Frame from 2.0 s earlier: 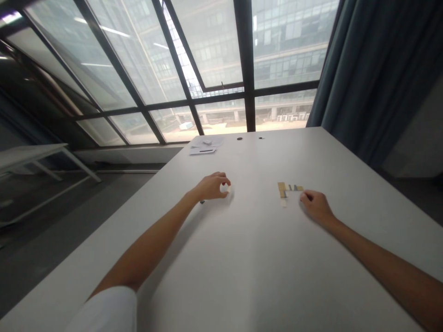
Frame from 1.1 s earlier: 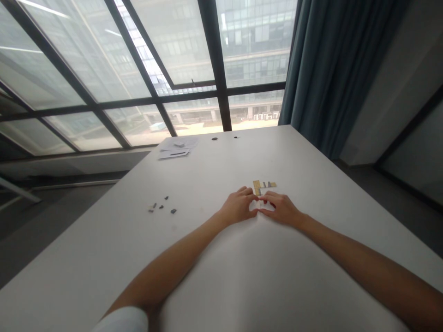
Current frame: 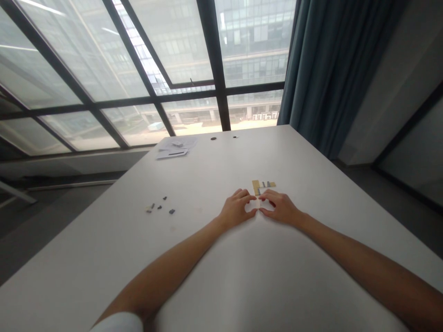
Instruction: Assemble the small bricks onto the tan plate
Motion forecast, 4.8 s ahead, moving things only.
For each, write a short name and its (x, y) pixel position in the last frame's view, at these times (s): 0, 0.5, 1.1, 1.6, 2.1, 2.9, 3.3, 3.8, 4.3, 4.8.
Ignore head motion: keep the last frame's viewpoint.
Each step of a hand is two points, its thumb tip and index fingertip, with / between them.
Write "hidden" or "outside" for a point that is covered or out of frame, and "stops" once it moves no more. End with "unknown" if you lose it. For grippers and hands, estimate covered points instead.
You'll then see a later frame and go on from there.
left hand: (256, 209)/(257, 201) (250, 202)/(251, 199) (251, 205)/(252, 203) stops
right hand: (262, 208)/(259, 202) (267, 202)/(266, 196) (267, 203)/(266, 199) (268, 203)/(267, 200) (267, 203)/(267, 200) (266, 203)/(266, 201) (268, 200)/(267, 201) stops

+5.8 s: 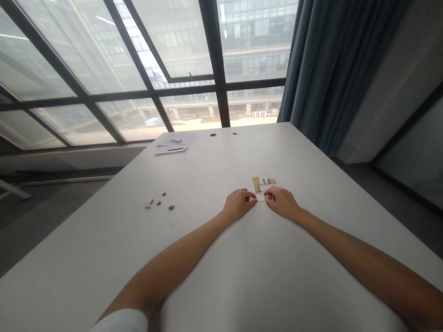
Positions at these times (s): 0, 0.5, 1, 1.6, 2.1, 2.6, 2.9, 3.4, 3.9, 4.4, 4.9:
dark gray square brick: (171, 207) (171, 207) (171, 207) (171, 207) (171, 207) (171, 207) (171, 207) (169, 209) (233, 205) (258, 202) (256, 202)
left hand: (255, 200)/(256, 200) (251, 197)/(252, 198) (243, 197)/(242, 204) (245, 199)/(243, 205) (246, 197)/(243, 204) (213, 178)/(214, 184) (177, 196)/(176, 195) (175, 209)/(175, 209) (233, 208)/(233, 205) (256, 206)/(257, 203) (256, 206)/(256, 200)
right hand: (268, 197)/(265, 197) (270, 195)/(267, 196) (265, 217)/(269, 222) (266, 221)/(271, 226) (267, 221)/(271, 226) (266, 221)/(271, 225) (266, 222)/(272, 225) (266, 221)/(271, 224) (263, 216)/(269, 220) (258, 203)/(258, 206) (258, 202)/(258, 206)

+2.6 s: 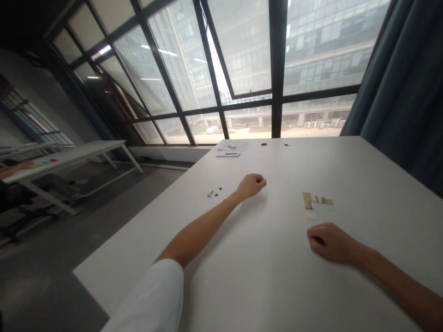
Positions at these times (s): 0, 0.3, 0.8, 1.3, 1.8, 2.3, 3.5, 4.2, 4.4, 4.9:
dark gray square brick: (225, 199) (225, 199) (223, 199) (281, 211) (309, 216) stops
left hand: (263, 181)/(263, 187) (230, 191)/(229, 190) (227, 201)/(226, 201) (280, 214)/(279, 212) (306, 220)/(307, 217) (305, 219)/(306, 214) (305, 217)/(303, 213) (303, 216)/(304, 213) stops
right hand: (315, 240)/(321, 246) (314, 241)/(321, 247) (314, 240)/(321, 246) (312, 233)/(319, 240) (308, 217)/(307, 221) (309, 216)/(308, 220) (307, 217)/(310, 217) (309, 218)/(308, 214) stops

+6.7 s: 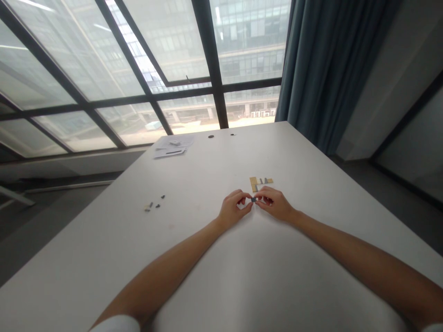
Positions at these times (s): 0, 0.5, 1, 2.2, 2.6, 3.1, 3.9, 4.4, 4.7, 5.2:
dark gray square brick: (253, 199) (253, 199) (254, 199) (254, 200) (253, 199) (269, 182) (265, 188) stops
right hand: (256, 202)/(254, 200) (256, 201)/(254, 200) (256, 202)/(254, 200) (257, 202)/(254, 200) (257, 203)/(254, 201) (270, 184)/(268, 182) (267, 190)/(268, 191) stops

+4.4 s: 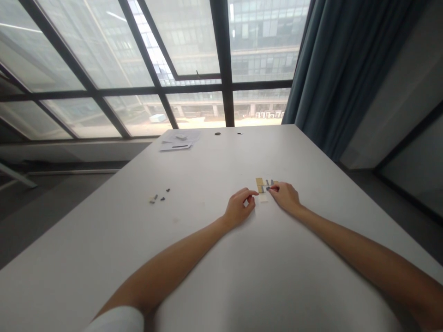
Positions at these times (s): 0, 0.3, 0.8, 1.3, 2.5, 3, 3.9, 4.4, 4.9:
left hand: (251, 199)/(259, 197) (251, 200)/(259, 197) (251, 199)/(258, 195) (249, 197)/(256, 193) (248, 200)/(253, 199) (249, 200)/(253, 199) (249, 200)/(253, 199) (248, 199)/(253, 199) (246, 193)/(249, 192)
right hand: (271, 190)/(271, 191) (271, 190)/(271, 191) (271, 190)/(271, 191) (277, 181)/(276, 187) (258, 214)/(263, 221) stops

